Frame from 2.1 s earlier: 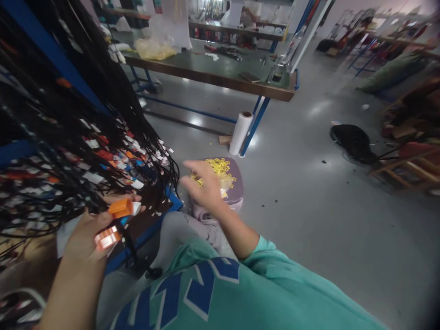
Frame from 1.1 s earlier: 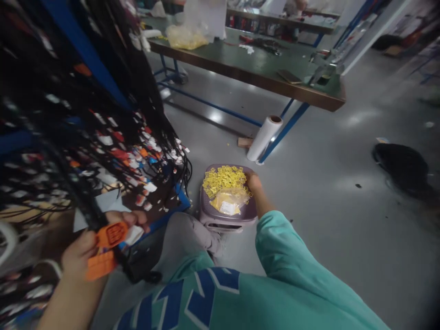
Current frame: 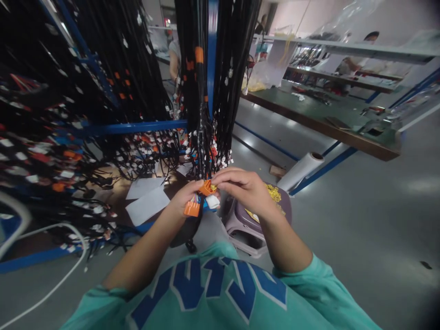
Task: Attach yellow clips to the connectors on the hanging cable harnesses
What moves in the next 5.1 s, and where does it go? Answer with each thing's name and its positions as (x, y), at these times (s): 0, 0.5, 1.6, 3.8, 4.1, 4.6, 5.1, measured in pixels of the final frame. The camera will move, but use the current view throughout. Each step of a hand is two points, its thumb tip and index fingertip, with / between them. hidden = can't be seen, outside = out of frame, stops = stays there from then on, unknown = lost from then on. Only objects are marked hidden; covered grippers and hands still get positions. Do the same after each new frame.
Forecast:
black cable harness with colored connectors: (203, 193) (201, 195) (203, 198) (192, 184) (194, 184) (222, 183) (225, 190)
yellow clip: (214, 187) (211, 194) (212, 197) hidden hidden hidden hidden
yellow clip: hidden hidden hidden hidden hidden (295, 201) (263, 200)
left hand: (207, 184)/(212, 190) (203, 186)/(211, 188) (206, 189)/(211, 189) (194, 179)/(194, 177) (190, 170)/(196, 176) (223, 179)/(219, 184) unknown
right hand: (216, 184)/(209, 187) (213, 190)/(206, 194) (210, 197)/(207, 191) (290, 212)/(290, 213) (282, 211)/(284, 208) (296, 201)/(288, 199) (269, 203)/(259, 192)

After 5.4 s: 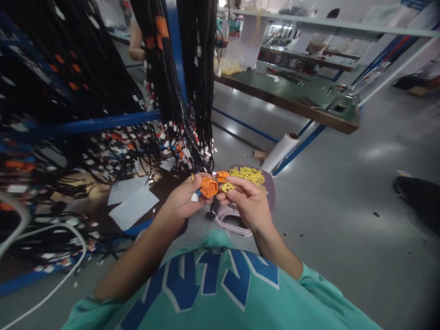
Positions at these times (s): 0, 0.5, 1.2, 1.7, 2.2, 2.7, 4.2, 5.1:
black cable harness with colored connectors: (208, 185) (205, 185) (204, 184) (205, 184) (208, 191) (210, 186) hidden (207, 175)
yellow clip: (227, 187) (221, 186) (210, 190) (211, 188) (211, 194) hidden hidden hidden
left hand: (201, 175)/(210, 180) (204, 168)/(210, 179) (206, 168)/(207, 179) (207, 169)/(207, 179) (214, 176)/(213, 192) (208, 171)/(213, 185) unknown
right hand: (227, 193)/(226, 180) (220, 191)/(219, 181) (219, 188)/(206, 189) (212, 187)/(212, 181) (210, 191)/(215, 187) (218, 191)/(220, 179) (262, 198)/(263, 197) (222, 184)/(223, 180)

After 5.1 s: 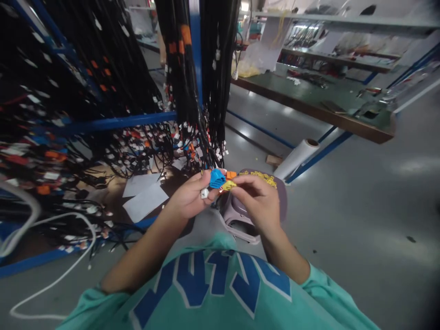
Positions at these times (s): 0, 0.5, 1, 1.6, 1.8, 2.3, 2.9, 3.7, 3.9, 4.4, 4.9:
black cable harness with colored connectors: (217, 178) (211, 178) (210, 183) (209, 182) (209, 182) (209, 180) (207, 180) (218, 187) (221, 183) (205, 171) (195, 174)
yellow clip: (228, 185) (212, 186) (211, 187) (210, 188) (211, 187) (211, 185) (209, 184) hidden hidden hidden hidden
left hand: (214, 166)/(222, 174) (207, 173)/(215, 175) (212, 180)/(210, 182) (208, 175)/(210, 181) (209, 175)/(210, 181) (209, 173)/(208, 180) (208, 173)/(206, 180) (231, 199)/(228, 195) (236, 201)/(232, 193) (164, 202)/(167, 205) (171, 135)/(170, 148)
right hand: (231, 188)/(232, 184) (217, 186)/(217, 185) (211, 188)/(220, 184) (212, 187)/(217, 181) (210, 185)/(216, 181) (210, 188)/(214, 179) (207, 187)/(215, 180) (225, 156)/(220, 146) unknown

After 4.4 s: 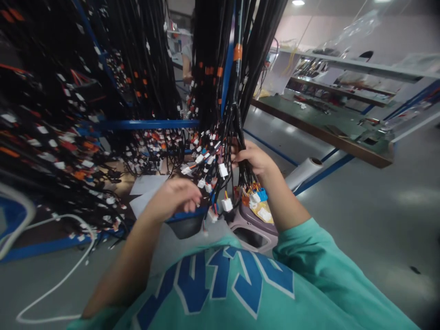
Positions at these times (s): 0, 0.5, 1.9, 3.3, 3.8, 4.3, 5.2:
black cable harness with colored connectors: (235, 170) (227, 171) (228, 171) (248, 159) (243, 159) stops
small yellow clip: hidden hidden hidden hidden hidden (276, 172) (266, 160)
left hand: (206, 188)/(203, 194) (212, 136)/(208, 147) (228, 156)/(228, 159) (245, 151)/(245, 150) (239, 154)/(241, 147) (243, 156)/(245, 153) (244, 158)/(247, 155)
right hand: (235, 161)/(223, 143) (239, 161)/(221, 146) (231, 152)/(229, 149) unknown

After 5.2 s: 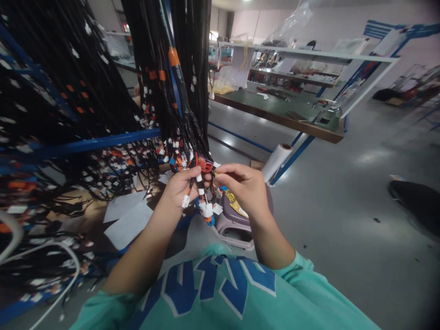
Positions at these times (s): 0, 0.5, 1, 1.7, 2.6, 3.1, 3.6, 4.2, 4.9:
black cable harness with colored connectors: (203, 172) (204, 171) (206, 172) (205, 172) (205, 174) (196, 175) (198, 176) (190, 183) (191, 183)
left hand: (202, 169)/(204, 165) (206, 170)/(208, 164) (206, 172)/(207, 167) (207, 172)/(208, 169) (211, 170)/(210, 165) (214, 174)/(206, 165) (192, 174)/(197, 176) (188, 172)/(193, 175) (202, 197)/(200, 194)
right hand: (216, 175)/(215, 173) (216, 168)/(211, 171) (215, 169)/(212, 173) (214, 170)/(212, 173) (212, 169)/(212, 170) (205, 164)/(194, 162) (204, 157)/(208, 159) (199, 165)/(200, 161) (264, 176)/(262, 176)

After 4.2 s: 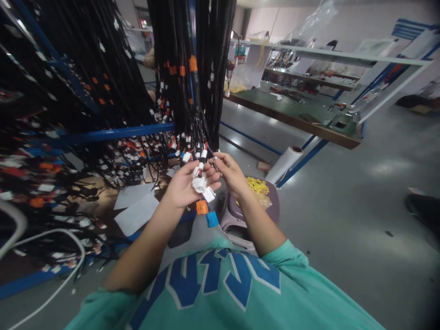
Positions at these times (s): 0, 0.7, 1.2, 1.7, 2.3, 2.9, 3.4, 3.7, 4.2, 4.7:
black cable harness with colored connectors: (203, 174) (206, 173) (216, 169) (214, 167) (209, 168) (209, 167) (205, 163) (206, 164) (206, 169) (208, 172)
small yellow clip: hidden hidden hidden hidden hidden hidden hidden (251, 183) (223, 180) (224, 179)
left hand: (203, 164)/(208, 167) (216, 187)/(213, 185) (224, 178)/(221, 174) (219, 170)/(222, 170) (214, 172)/(218, 170) (213, 172)/(217, 170) (213, 170)/(213, 166) (214, 169)/(214, 166) (214, 173)/(214, 170) (216, 172)/(217, 170)
right hand: (213, 158)/(214, 155) (273, 176)/(271, 175) (250, 200)/(253, 199) stops

